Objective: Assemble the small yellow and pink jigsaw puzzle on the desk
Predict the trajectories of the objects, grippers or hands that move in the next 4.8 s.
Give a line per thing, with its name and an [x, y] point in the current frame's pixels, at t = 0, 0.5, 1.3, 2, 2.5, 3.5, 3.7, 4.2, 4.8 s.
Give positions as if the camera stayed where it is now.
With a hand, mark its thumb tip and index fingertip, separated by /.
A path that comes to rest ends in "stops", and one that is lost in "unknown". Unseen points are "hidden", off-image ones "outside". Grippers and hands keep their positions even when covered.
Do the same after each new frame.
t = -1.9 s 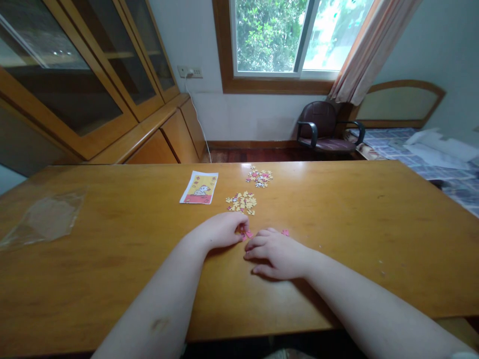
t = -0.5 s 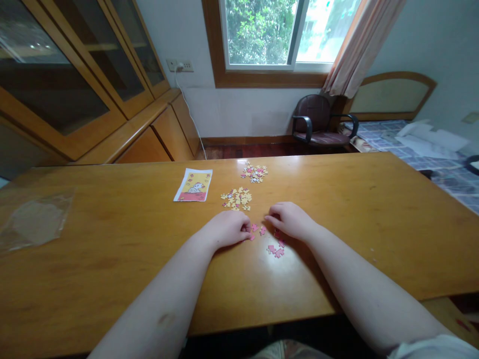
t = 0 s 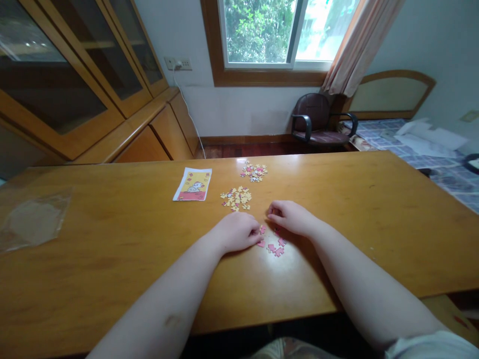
pink puzzle piece with pale markings: [272, 248] [271, 247] [268, 226] [257, 222] [257, 221] [242, 227] [242, 233] stops
left hand: [262, 237]/[253, 241] [247, 225]/[244, 226] [244, 239]/[237, 234] [257, 223]/[254, 221] [257, 222]/[252, 218] [241, 228]/[242, 227] [239, 232]/[241, 230] stops
right hand: [270, 217]/[271, 218] [273, 248]/[272, 239] [273, 229]/[270, 228] [260, 223]/[262, 222] [261, 222]/[258, 222] [252, 263]/[242, 242] stops

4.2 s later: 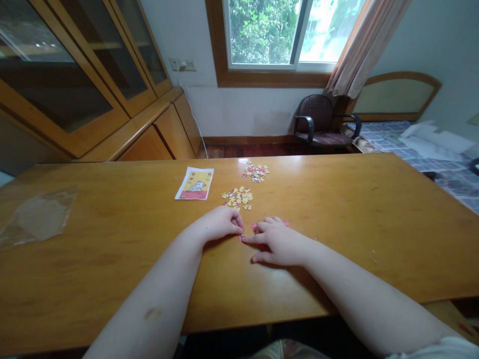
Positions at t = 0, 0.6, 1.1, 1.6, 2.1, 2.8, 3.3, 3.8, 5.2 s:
pink puzzle piece: hidden hidden hidden hidden [278, 252] [279, 240] [279, 239] [273, 230] [273, 230]
pink puzzle piece: hidden hidden hidden hidden [281, 239] [281, 229] [280, 227] [279, 225] [272, 222]
left hand: [241, 233]/[241, 232] [240, 233]/[240, 231] [240, 233]/[240, 231] [240, 235]/[239, 233] [258, 241]/[259, 238] [257, 229]/[262, 230] [262, 235]/[265, 236] [249, 225]/[248, 226] [284, 287]/[283, 277]
right hand: [253, 263]/[242, 242] [252, 264]/[241, 241] [252, 263]/[241, 241] [256, 246]/[253, 231] [278, 257]/[284, 242] [282, 216]/[289, 219] [278, 239]/[287, 234] [281, 218]/[284, 218] [279, 223]/[272, 223]

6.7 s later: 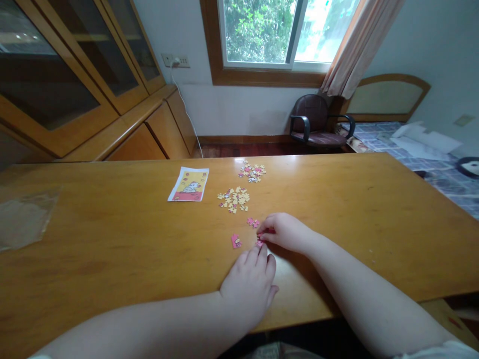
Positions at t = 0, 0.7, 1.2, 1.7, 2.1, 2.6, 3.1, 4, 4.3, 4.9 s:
pink puzzle piece: hidden hidden [277, 216] [278, 219] [275, 219] [269, 219] [257, 228] [235, 228] [234, 235] [233, 234]
left hand: [278, 285]/[271, 256] [279, 285]/[271, 256] [278, 286]/[271, 260] [280, 286]/[275, 262] [268, 252]/[266, 253] [254, 230]/[255, 232] [253, 230]/[254, 230] [235, 229]/[231, 229] [234, 233]/[229, 232] [232, 232]/[230, 231]
right hand: [261, 237]/[258, 238] [261, 239]/[261, 236] [278, 214]/[278, 217] [280, 219]/[279, 219] [278, 221]/[276, 221] [271, 222]/[271, 222] [261, 230]/[260, 226] [248, 275]/[235, 241] stops

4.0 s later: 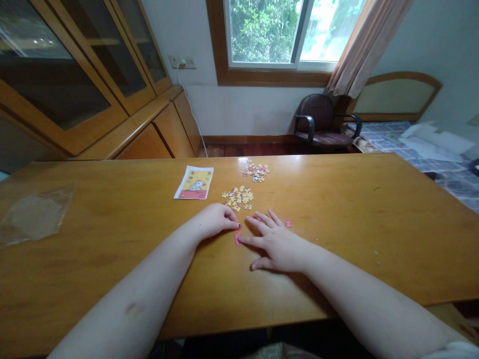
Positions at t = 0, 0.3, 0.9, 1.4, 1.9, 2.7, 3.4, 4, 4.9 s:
pink puzzle piece: [254, 220] [254, 220] [254, 220] [254, 220] [254, 220] [252, 225] [251, 231] [251, 240] hidden
left hand: [239, 227]/[235, 227] [238, 231]/[233, 230] [236, 230]/[234, 229] [235, 234]/[235, 232] [238, 234]/[235, 231] [252, 225]/[252, 226] [250, 231]/[250, 232] [252, 240]/[250, 240] [259, 240]/[255, 242]
right hand: [251, 272]/[239, 238] [251, 272]/[239, 238] [251, 273]/[240, 238] [257, 233]/[257, 222] [272, 219]/[276, 222] [266, 228]/[271, 228] [265, 241]/[266, 233] [263, 239]/[264, 234] [265, 222]/[260, 220]

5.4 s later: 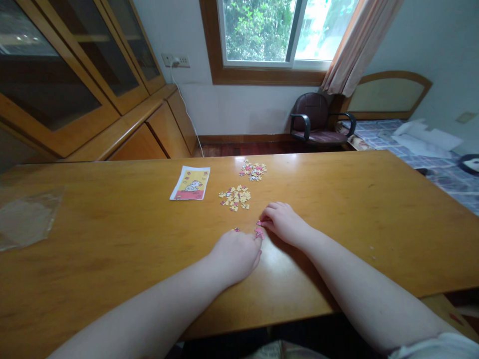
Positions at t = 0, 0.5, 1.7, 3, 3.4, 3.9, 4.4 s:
left hand: [258, 250]/[260, 237] [255, 247]/[259, 239] [256, 244]/[258, 237] [255, 224]/[254, 224] [258, 228]/[256, 224] [254, 226]/[252, 223] [247, 225]/[245, 227]

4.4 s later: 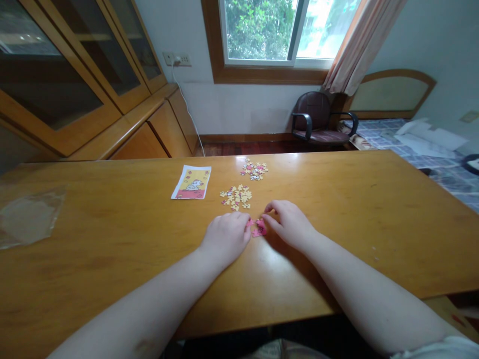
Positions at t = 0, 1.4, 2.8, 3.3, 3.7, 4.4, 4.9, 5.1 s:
pink puzzle piece: hidden hidden hidden [287, 220] [282, 221] [261, 224] [255, 223] [254, 224]
left hand: [248, 225]/[246, 227] [248, 236]/[246, 239] [252, 235]/[251, 240] [245, 220]/[246, 223] [245, 220]/[246, 224] [251, 229]/[248, 229] [254, 222]/[250, 227] [252, 221]/[249, 227]
right hand: [264, 217]/[266, 217] [261, 231]/[263, 214] [279, 206]/[276, 203] [291, 224]/[288, 223] [289, 231]/[284, 231] [267, 224]/[261, 225] [259, 228]/[256, 229] [258, 230]/[256, 230]

